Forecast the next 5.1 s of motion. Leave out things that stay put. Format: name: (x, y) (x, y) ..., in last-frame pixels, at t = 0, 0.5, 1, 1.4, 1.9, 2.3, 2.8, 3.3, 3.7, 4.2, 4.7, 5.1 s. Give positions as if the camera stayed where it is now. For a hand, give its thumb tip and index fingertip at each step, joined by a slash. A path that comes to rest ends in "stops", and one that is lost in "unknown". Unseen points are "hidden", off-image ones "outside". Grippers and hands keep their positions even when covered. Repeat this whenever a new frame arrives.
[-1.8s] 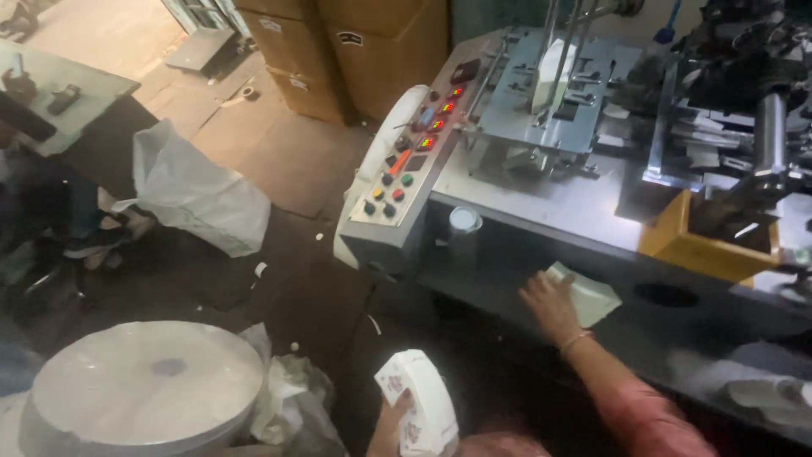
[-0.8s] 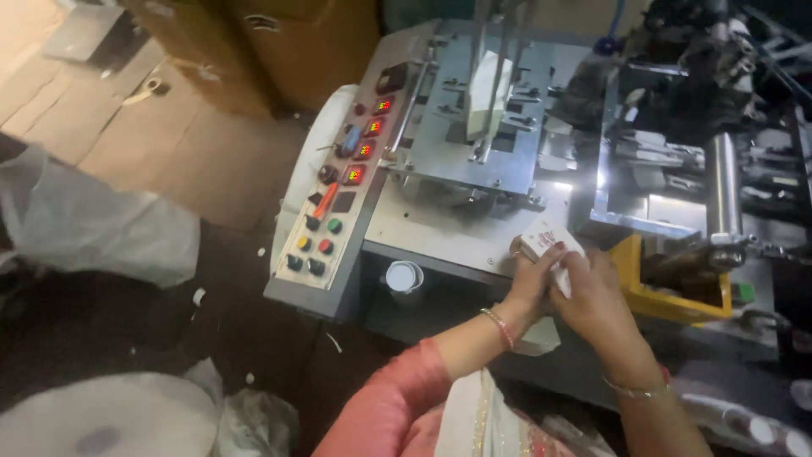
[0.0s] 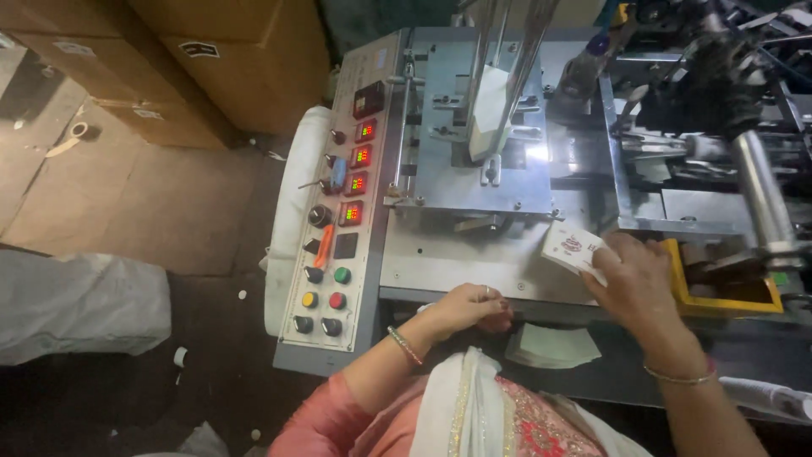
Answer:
thick stack of printed cup blanks: (584, 253) (626, 286) (626, 286) (626, 286) (626, 286) (634, 298) (623, 291) (623, 291) (623, 291) (623, 291) (634, 291) (612, 281)
small stack of printed cup blanks: hidden (548, 337) (519, 351) (531, 343) (530, 334) (530, 321) (504, 310) (504, 310) (504, 310) (504, 310) (510, 309) (514, 311)
left hand: (503, 303)/(508, 313) (524, 354)/(527, 346) (526, 378)/(518, 358) (526, 363)/(537, 326) (526, 358)/(526, 343) (516, 315)/(510, 308) (544, 340)/(537, 335) (528, 404)/(515, 382) (537, 385)/(534, 361) (510, 310)/(506, 301) (495, 328)/(492, 293) (526, 316)/(502, 309)
right hand: (587, 273)/(598, 258) (559, 364)/(559, 342) (547, 373)/(529, 345) (533, 369)/(536, 317) (526, 328)/(545, 335) (575, 311)/(574, 296) (581, 347)/(578, 330) (552, 407)/(545, 378) (528, 360)/(533, 346) (531, 307)/(518, 283) (584, 298)/(586, 287) (621, 301)/(632, 286)

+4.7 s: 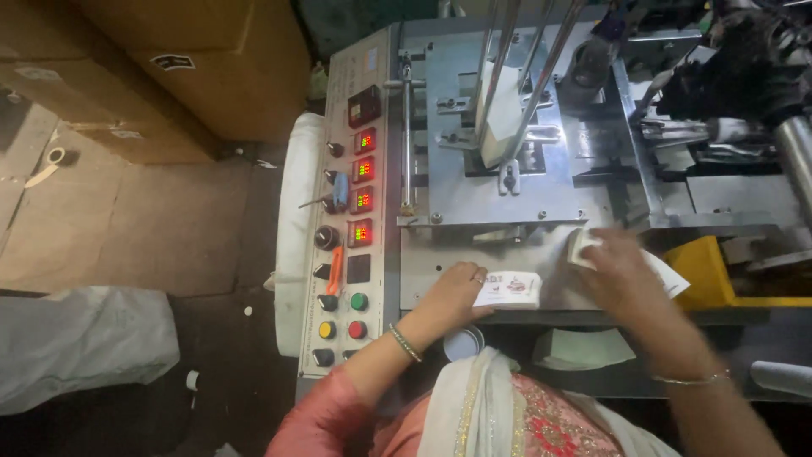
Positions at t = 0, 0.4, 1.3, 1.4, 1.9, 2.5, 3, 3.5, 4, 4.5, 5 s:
thick stack of printed cup blanks: (627, 261) (604, 253) (628, 266) (628, 266) (628, 266) (628, 266) (608, 263) (617, 258) stops
left hand: (490, 311)/(484, 276) (521, 296)/(495, 291) (526, 360)/(533, 328) (525, 360)/(522, 325) (518, 346)/(519, 326) (498, 326)/(485, 287) (498, 299)/(483, 272) (515, 350)/(519, 339) (529, 368)/(535, 333) (524, 364)/(522, 343) (491, 308)/(483, 275)
right hand: (577, 274)/(579, 262) (615, 273)/(625, 257) (541, 355)/(524, 326) (540, 351)/(522, 317) (510, 309)/(528, 314) (511, 297)/(512, 277) (606, 284)/(606, 267) (553, 351)/(543, 326) (543, 363)/(526, 336) (514, 325)/(521, 328) (509, 306)/(510, 275)

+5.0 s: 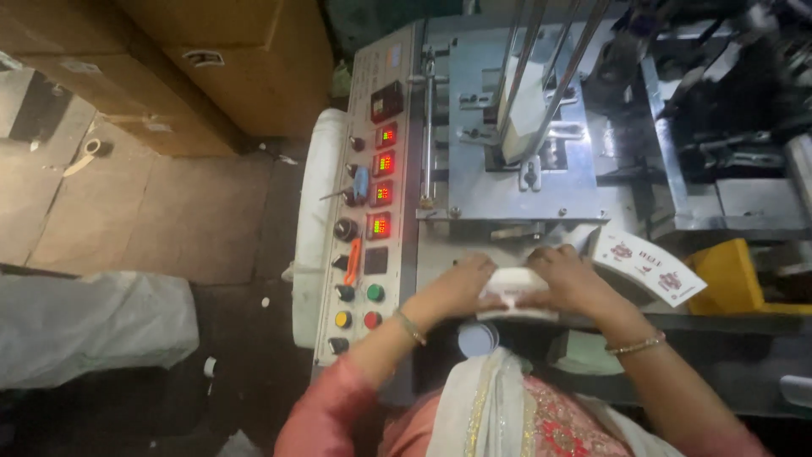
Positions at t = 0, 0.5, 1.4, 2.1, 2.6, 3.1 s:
small stack of printed cup blanks: (514, 292) (513, 275) (507, 269) (503, 242) outside (535, 37)
left hand: (502, 307)/(494, 274) (493, 278)/(509, 253) (481, 273)/(496, 257) (521, 212)/(505, 160) (477, 204)/(481, 205) (475, 210)/(473, 210)
right hand: (520, 306)/(522, 274) (531, 289)/(519, 257) (526, 294)/(528, 250) (511, 246)/(506, 241) outside (561, 103)/(553, 99)

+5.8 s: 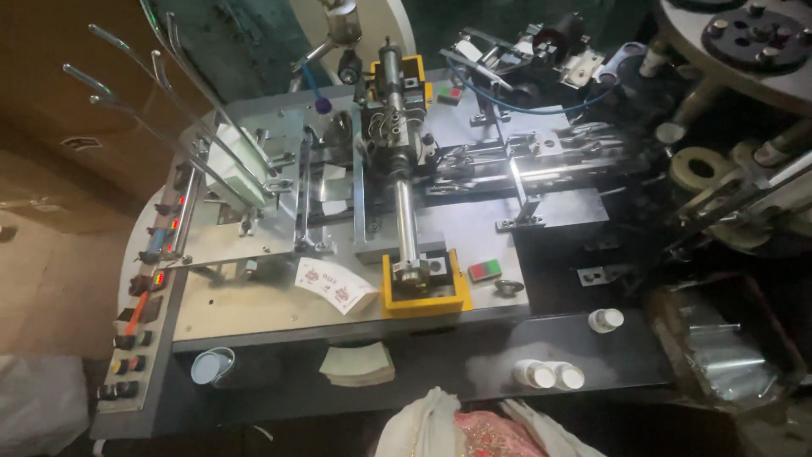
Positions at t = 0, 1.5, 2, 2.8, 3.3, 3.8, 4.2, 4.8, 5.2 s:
thick stack of printed cup blanks: (334, 284) (334, 284) (334, 284) (334, 284) (334, 284) (334, 284) (409, 332) (383, 352) (383, 352)
small stack of printed cup blanks: hidden hidden hidden hidden hidden hidden hidden (408, 368) (403, 418)
stack of white paper cups: hidden hidden hidden (537, 307) (486, 288) (562, 290) hidden hidden hidden

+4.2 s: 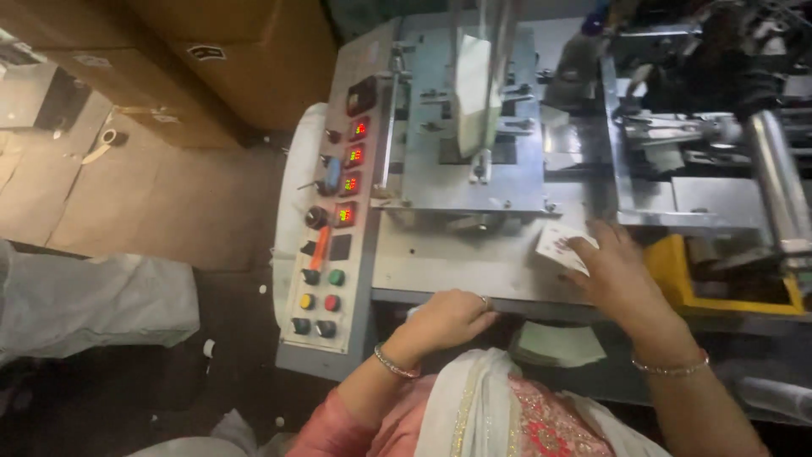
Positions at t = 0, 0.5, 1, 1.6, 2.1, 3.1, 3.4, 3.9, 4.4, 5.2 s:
thick stack of printed cup blanks: (577, 251) (582, 273) stops
small stack of printed cup blanks: hidden (542, 291) (519, 339) (510, 323) (518, 295) (485, 278) (485, 278) (485, 278) (504, 289) (475, 296)
left hand: (493, 317)/(481, 316) (529, 310)/(532, 309) (526, 364)/(522, 354) (515, 337)/(528, 318) (514, 290)/(510, 284) (516, 357)/(517, 350) (523, 361)/(524, 339) (525, 344)/(536, 325) (511, 305)/(499, 275) (534, 330)/(542, 330)
right hand: (566, 274)/(568, 248) (564, 318)/(558, 293) (554, 365)/(538, 343) (518, 308)/(538, 310) (551, 289)/(553, 282) (542, 357)/(537, 341) (541, 362)/(530, 334) (523, 316)/(534, 312) (538, 290)/(540, 272) (557, 337)/(556, 323)

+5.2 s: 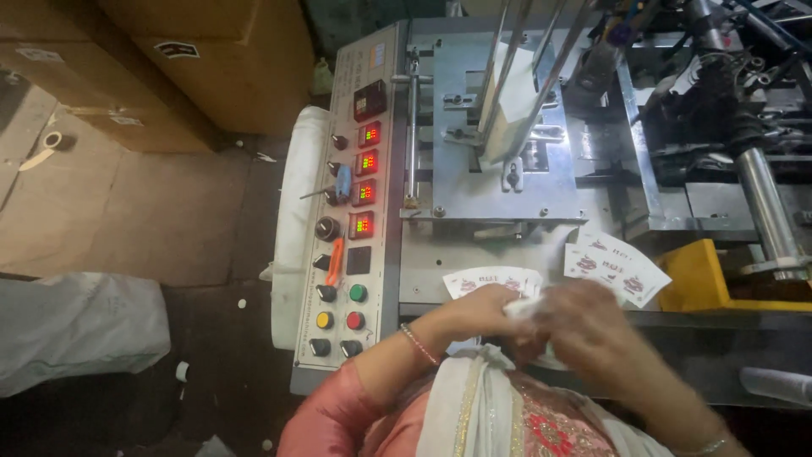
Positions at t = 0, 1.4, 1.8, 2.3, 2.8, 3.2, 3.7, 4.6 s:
thick stack of printed cup blanks: (618, 265) (618, 265) (618, 265) (622, 252) (638, 254) stops
small stack of printed cup blanks: (492, 283) (492, 283) (516, 283) (512, 281) (499, 272) (499, 272) (499, 272) (508, 275)
left hand: (533, 328)/(539, 328) (511, 288)/(505, 288) (498, 305)/(489, 268) (496, 297)/(481, 268) (530, 321)/(537, 308) (526, 348)/(521, 338) (528, 347)/(536, 320) (505, 299)/(490, 264)
right hand: (558, 334)/(558, 320) (539, 282)/(531, 255) (563, 280)/(567, 269) (604, 269)/(618, 249) (560, 322)/(566, 306) (551, 334)/(543, 317) (539, 336)/(530, 319) (522, 273)/(522, 254)

